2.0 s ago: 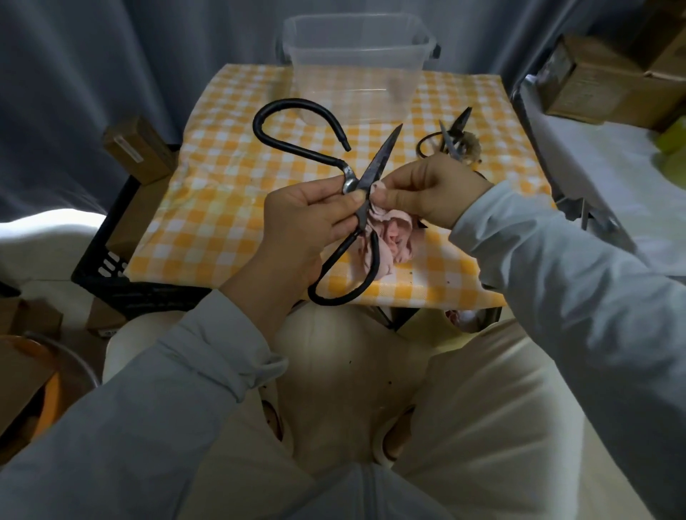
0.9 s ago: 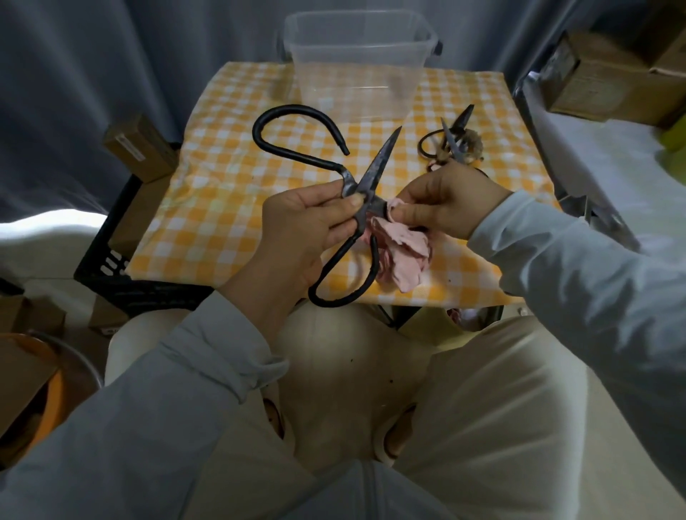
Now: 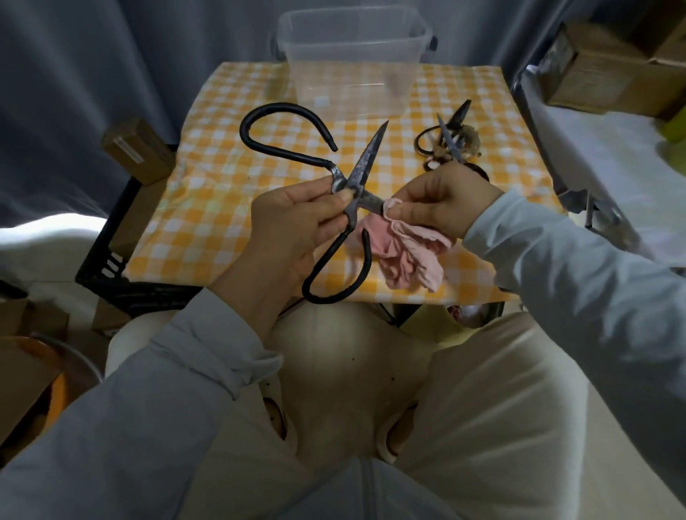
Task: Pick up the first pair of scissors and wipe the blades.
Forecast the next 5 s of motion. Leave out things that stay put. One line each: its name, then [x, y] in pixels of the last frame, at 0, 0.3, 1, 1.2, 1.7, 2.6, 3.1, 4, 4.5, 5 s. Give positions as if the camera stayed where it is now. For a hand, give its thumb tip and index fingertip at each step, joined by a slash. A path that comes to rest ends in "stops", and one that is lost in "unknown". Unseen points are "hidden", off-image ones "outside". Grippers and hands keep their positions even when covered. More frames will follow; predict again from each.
large scissors with black loop handles: [353, 189] [360, 188] [343, 189] [327, 189] [339, 185] [350, 182] [349, 189] [352, 188] [349, 186] [345, 183]
pink cloth: [406, 249] [403, 249] [401, 252] [416, 256] [392, 231] [390, 245] [391, 248] [390, 249] [388, 244] [388, 240]
left hand: [352, 196]/[346, 180] [355, 195]/[351, 180] [339, 192]/[332, 177] [321, 191]/[314, 178] [336, 189]/[332, 175] [350, 190]/[346, 176] [347, 196]/[344, 186] [350, 194]/[344, 182] [348, 192]/[340, 182] [344, 187]/[335, 178]
right hand: [385, 209]/[378, 207] [372, 192]/[375, 206] [378, 211]/[372, 197] [397, 218]/[391, 206] [372, 167]/[369, 183] [363, 174]/[370, 198] [363, 196]/[360, 204] [372, 179]/[381, 210] [378, 176]/[388, 206] [379, 182]/[380, 191]

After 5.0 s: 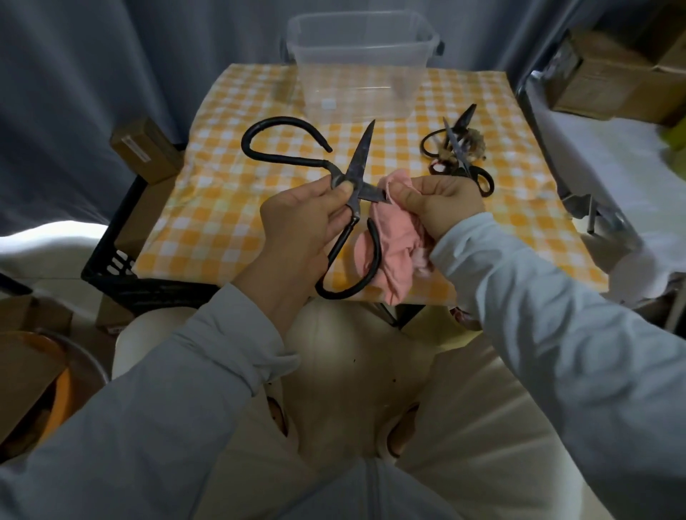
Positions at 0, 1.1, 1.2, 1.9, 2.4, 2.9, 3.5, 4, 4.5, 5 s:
pink cloth: [394, 240] [402, 231] [398, 235] [406, 239] [400, 237] [400, 242] [405, 249] [407, 250] [411, 251] [418, 240]
left hand: [352, 187]/[343, 178] [358, 186]/[356, 174] [362, 188]/[359, 172] [364, 187]/[355, 174] [364, 189]/[360, 177] [359, 189]/[351, 179] [359, 197]/[356, 183] [355, 191]/[350, 180] [346, 187]/[338, 175] [340, 185]/[329, 174]
right hand: [386, 183]/[387, 192] [376, 182]/[375, 195] [374, 193]/[369, 195] [371, 194]/[385, 207] [368, 184]/[383, 206] [374, 188]/[382, 206] [390, 219]/[380, 212] [394, 221]/[382, 213] [395, 218]/[392, 221] [413, 193]/[410, 207]

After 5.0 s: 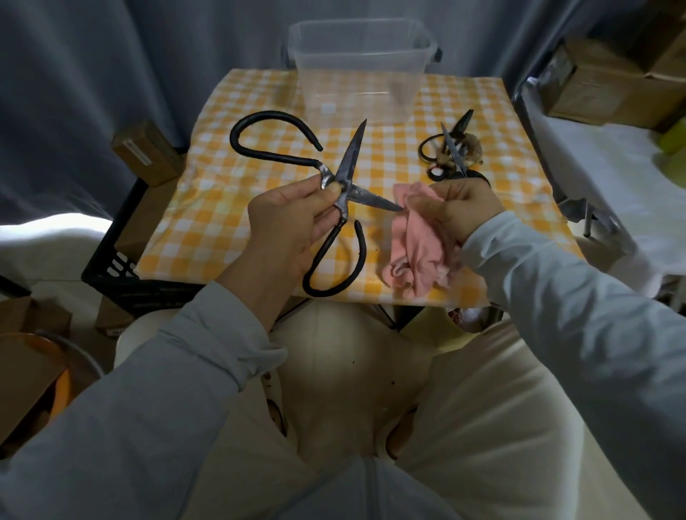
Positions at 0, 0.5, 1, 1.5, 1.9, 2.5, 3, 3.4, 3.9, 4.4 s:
large scissors with black loop handles: [342, 185] [361, 188] [366, 198] [367, 212] [363, 221] [365, 229] [359, 231] [361, 235] stops
pink cloth: [417, 242] [403, 228] [405, 230] [394, 233] [395, 239] [397, 233] [389, 243] [393, 241] [388, 241] [394, 233]
left hand: [340, 188]/[330, 177] [360, 194]/[349, 183] [365, 205]/[354, 192] [367, 218]/[355, 207] [365, 227]/[358, 215] [366, 236]/[350, 225] [361, 240]/[353, 228] [361, 244]/[357, 230] [358, 245]/[351, 230] [359, 250]/[353, 231]
right hand: [411, 196]/[408, 210] [374, 196]/[381, 203] [360, 207]/[346, 210] [375, 190]/[379, 209] [364, 206]/[375, 210] [377, 194]/[390, 221] [365, 209]/[378, 233] [369, 205]/[375, 226] [366, 210]/[371, 220] [380, 188]/[385, 209]

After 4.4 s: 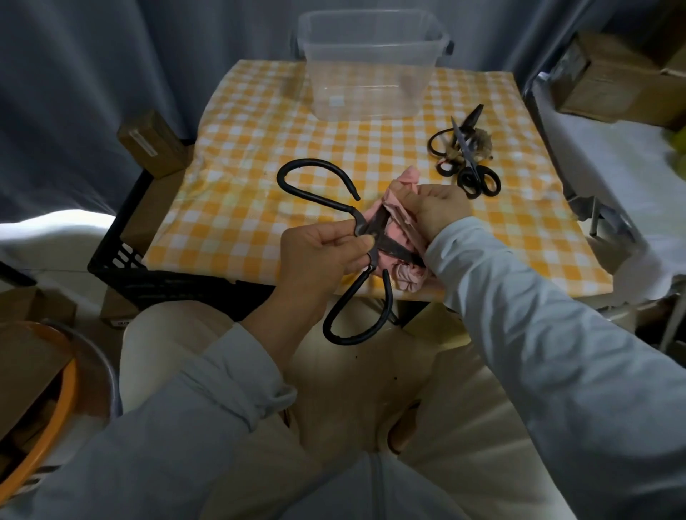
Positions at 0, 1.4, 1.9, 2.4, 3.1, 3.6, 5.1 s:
large scissors with black loop handles: [371, 234] [368, 228] [368, 233] [340, 208] [356, 210] stops
pink cloth: [403, 227] [400, 222] [398, 219] [473, 149] [362, 201] [416, 166] [381, 192]
left hand: [369, 244]/[363, 225] [363, 235]/[353, 219] [365, 239]/[352, 223] [339, 214]/[332, 194] [358, 215]/[355, 193] [357, 220]/[352, 200] [348, 208]/[344, 192]
right hand: [390, 182]/[395, 204] [379, 196]/[383, 209] [386, 181]/[386, 192] [507, 118]/[513, 117] [359, 199]/[359, 191] [372, 211]/[365, 203] [395, 171]/[385, 184]

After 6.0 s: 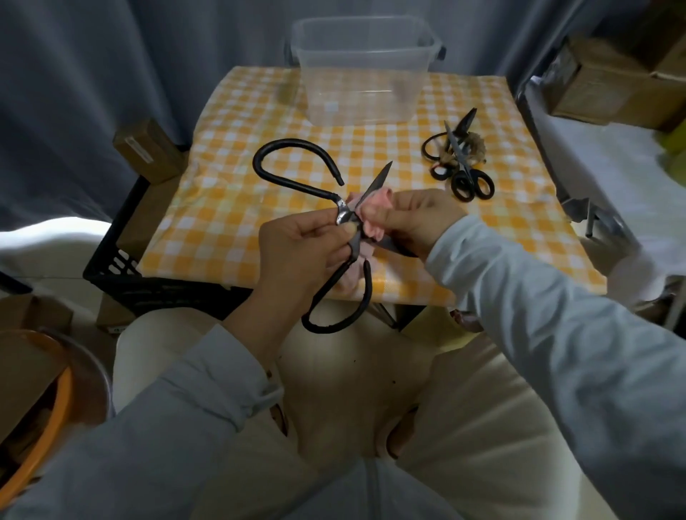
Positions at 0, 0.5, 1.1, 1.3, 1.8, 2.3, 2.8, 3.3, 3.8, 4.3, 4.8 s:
large scissors with black loop handles: [353, 222] [356, 231] [349, 255] [354, 244] [359, 245] [342, 249] [338, 236] [344, 222] [338, 219] [348, 216] [349, 212]
pink cloth: [372, 215] [377, 207] [417, 202] [390, 212] [378, 208] [401, 203] [385, 221] [370, 228] [373, 229] [378, 233] [375, 243]
left hand: [350, 229]/[354, 212] [349, 239]/[344, 216] [343, 261]/[345, 248] [349, 252]/[348, 236] [353, 254]/[342, 236] [337, 254]/[328, 243] [335, 243]/[332, 233] [345, 228]/[343, 216] [336, 225]/[333, 214] [346, 222]/[337, 209] [347, 218]/[337, 206]
right hand: [362, 208]/[362, 213] [366, 201]/[376, 211] [433, 169]/[435, 175] [392, 191]/[382, 201] [375, 197]/[374, 209] [418, 171]/[421, 177] [385, 202]/[386, 190] [353, 241]/[365, 206] [372, 205]/[375, 206] [372, 189]/[373, 218] [360, 218]/[361, 220]

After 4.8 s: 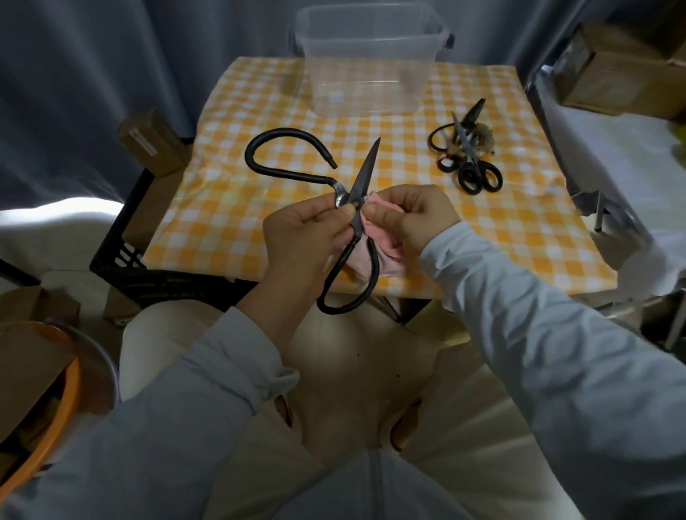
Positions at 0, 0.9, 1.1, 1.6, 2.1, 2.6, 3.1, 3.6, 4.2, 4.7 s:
large scissors with black loop handles: [354, 204] [334, 198] [327, 192] [357, 204] [335, 190] [355, 197] [348, 198] [349, 198] [344, 196] [341, 195]
pink cloth: [381, 236] [411, 265] [404, 224] [395, 248] [422, 206] [387, 218] [387, 216] [396, 225] [404, 218] [409, 217]
left hand: [352, 210]/[342, 198] [329, 204]/[326, 192] [322, 196]/[321, 183] [353, 208]/[348, 195] [332, 194]/[325, 181] [355, 201]/[347, 188] [348, 201]/[343, 190] [348, 201]/[342, 192] [347, 202]/[335, 194] [345, 199]/[333, 190]
right hand: [365, 210]/[366, 212] [409, 222]/[416, 228] [412, 180]/[405, 190] [368, 221]/[371, 222] [429, 156]/[419, 177] [367, 206]/[369, 203] [365, 203]/[365, 205] [382, 204]/[381, 212] [385, 190]/[392, 201] [398, 194]/[396, 197]

